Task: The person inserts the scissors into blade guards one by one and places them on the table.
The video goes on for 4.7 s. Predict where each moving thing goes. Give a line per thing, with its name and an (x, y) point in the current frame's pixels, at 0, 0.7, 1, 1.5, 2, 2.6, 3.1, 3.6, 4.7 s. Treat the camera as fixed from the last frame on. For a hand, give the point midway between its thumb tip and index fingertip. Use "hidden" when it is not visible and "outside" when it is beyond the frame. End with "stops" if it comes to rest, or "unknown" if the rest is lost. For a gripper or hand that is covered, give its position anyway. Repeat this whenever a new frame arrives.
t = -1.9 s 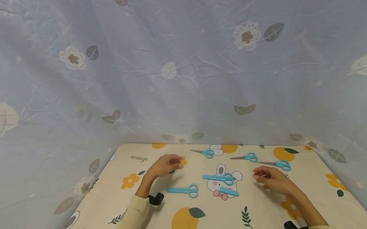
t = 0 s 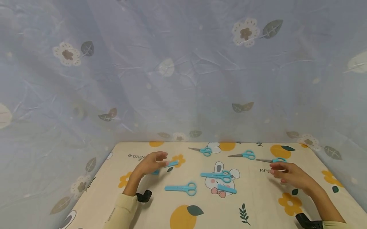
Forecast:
blue-handled scissors: (274, 161) (274, 161) (274, 161) (274, 161) (274, 161) (274, 162) (276, 163) (279, 166) (264, 164)
left hand: (167, 158) (167, 158) (167, 159) (169, 159) (170, 159) (172, 165) (172, 167) (169, 168) (171, 159)
right hand: (269, 167) (276, 166) (277, 165) (281, 158) (278, 155) (276, 160) (277, 162) (281, 164) (266, 160)

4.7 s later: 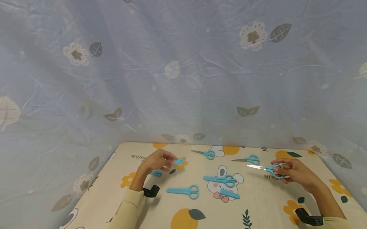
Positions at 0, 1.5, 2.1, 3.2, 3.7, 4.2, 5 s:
blue-handled scissors: (269, 169) (254, 173) (245, 172) (233, 169) (232, 169) (238, 170) (231, 166)
blue blade guard: (178, 162) (182, 165) (187, 164) (197, 164) stops
left hand: (174, 161) (180, 165) (185, 163) (194, 162) stops
right hand: (271, 165) (255, 169) (247, 167) (234, 164) (234, 165) (239, 166) (232, 162)

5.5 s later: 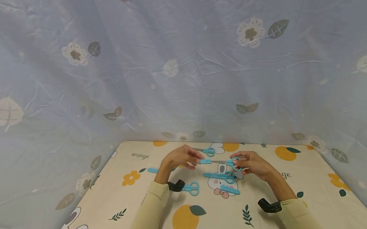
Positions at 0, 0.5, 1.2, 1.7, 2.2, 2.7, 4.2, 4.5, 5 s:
blue-handled scissors: (229, 163) (227, 164) (224, 165) (224, 164) (225, 163) (225, 163) (223, 166) stops
blue blade guard: (203, 162) (205, 162) (208, 164) (209, 164) (210, 164) (212, 164) (213, 167) stops
left hand: (201, 160) (203, 161) (205, 163) (206, 164) (208, 163) (209, 163) (210, 165) stops
right hand: (231, 159) (229, 160) (227, 161) (226, 161) (226, 159) (227, 159) (224, 161) stops

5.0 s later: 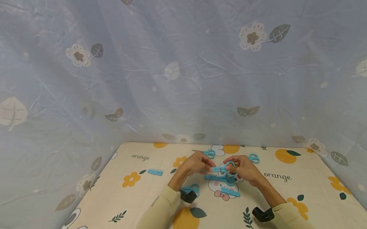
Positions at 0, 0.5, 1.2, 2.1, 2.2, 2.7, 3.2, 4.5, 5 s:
blue-handled scissors: (224, 169) (223, 169) (222, 169) (221, 168) (221, 169) (223, 168) (224, 168) (200, 166) (197, 166)
blue blade guard: (215, 169) (215, 169) (215, 169) (214, 168) (214, 169) (212, 167) (213, 168) (193, 164) (190, 165)
left hand: (212, 168) (212, 168) (213, 168) (212, 167) (212, 167) (207, 166) (210, 167) (190, 163) (186, 164)
right hand: (224, 164) (223, 165) (223, 165) (221, 164) (222, 164) (226, 163) (226, 163) (241, 170) (249, 172)

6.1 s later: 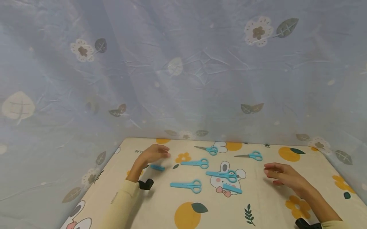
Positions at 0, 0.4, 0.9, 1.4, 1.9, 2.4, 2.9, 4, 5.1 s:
blue-handled scissors: (251, 156) (251, 156) (251, 156) (251, 156) (251, 156) (251, 156) (251, 156) (250, 156) (257, 161)
left hand: (169, 152) (162, 154) (160, 159) (159, 161) (158, 163) (158, 157) (159, 156) (158, 164) (158, 169)
right hand: (263, 168) (266, 167) (267, 166) (267, 166) (267, 165) (264, 156) (260, 149) (254, 156) (260, 160)

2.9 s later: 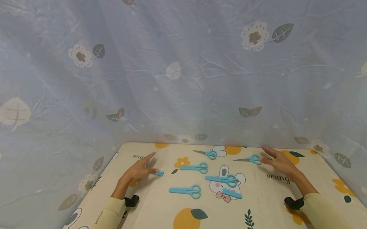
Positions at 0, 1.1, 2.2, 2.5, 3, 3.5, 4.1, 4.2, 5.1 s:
blue-handled scissors: (250, 160) (250, 160) (256, 165) (258, 165) (266, 171) (268, 175) (263, 170) (261, 169) (253, 168)
blue blade guard: (158, 174) (156, 172) (156, 174) (158, 172) (157, 166) (159, 167) (164, 160) (167, 159) (183, 159)
left hand: (157, 161) (157, 169) (157, 174) (157, 169) (155, 166) (158, 166) (162, 160) (165, 159) (179, 157)
right hand: (259, 152) (253, 159) (259, 164) (261, 164) (269, 168) (270, 171) (266, 167) (265, 165) (255, 164)

